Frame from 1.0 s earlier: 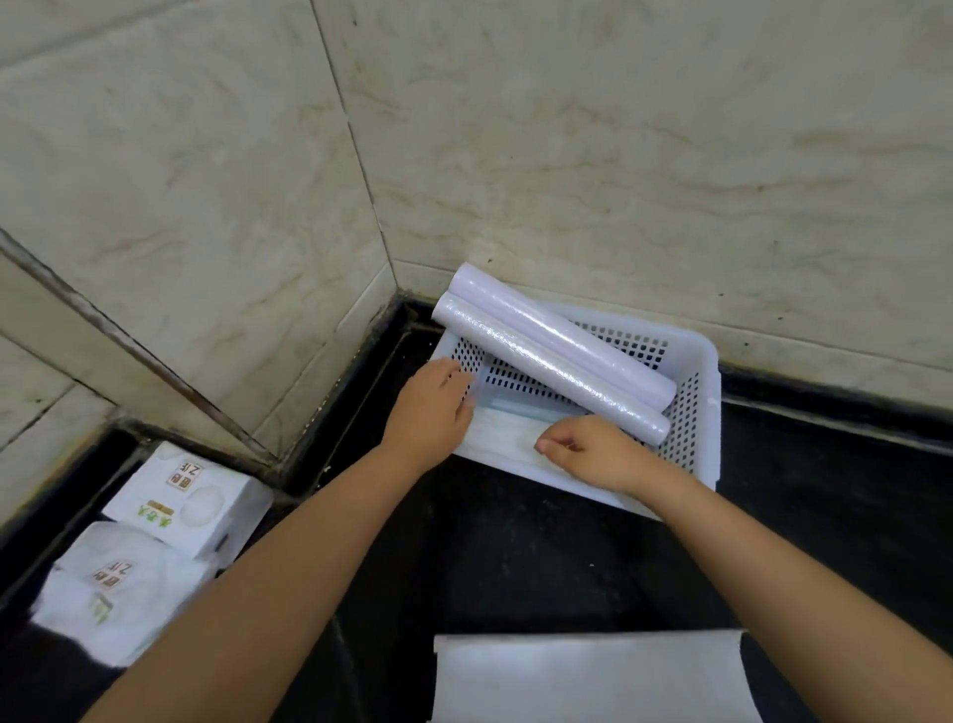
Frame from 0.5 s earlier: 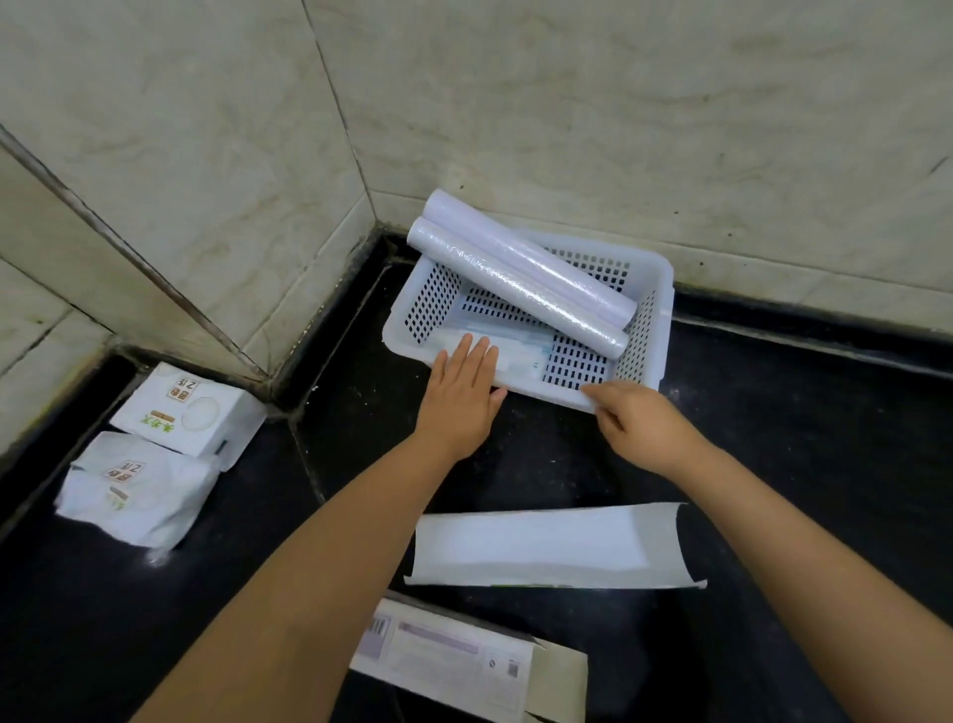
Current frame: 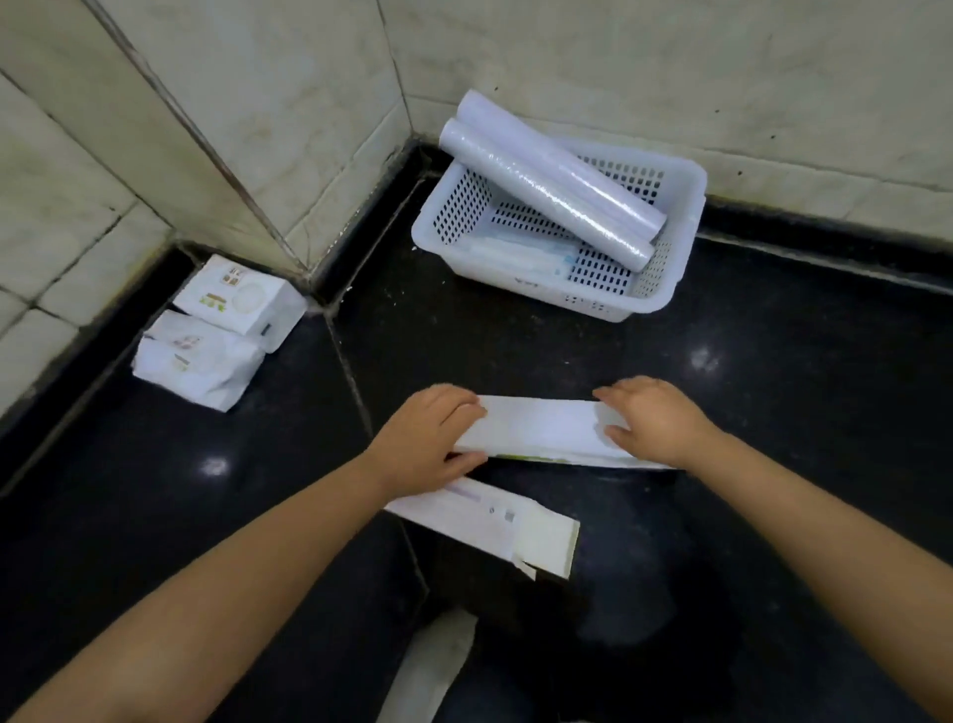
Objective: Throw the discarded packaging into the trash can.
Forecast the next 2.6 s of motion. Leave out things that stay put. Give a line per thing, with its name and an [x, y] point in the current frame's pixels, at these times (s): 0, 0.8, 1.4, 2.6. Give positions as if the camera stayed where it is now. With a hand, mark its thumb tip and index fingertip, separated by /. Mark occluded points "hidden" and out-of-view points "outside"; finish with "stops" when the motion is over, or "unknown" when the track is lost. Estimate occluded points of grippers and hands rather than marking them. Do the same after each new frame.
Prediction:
curved white packaging sheet: [548, 429] [952, 697] hidden outside
long pale pink cardboard box: [474, 517] [737, 571] hidden hidden
left hand: [470, 476]/[472, 422] [705, 617]/[750, 533] unknown
right hand: [603, 421]/[592, 388] outside unknown

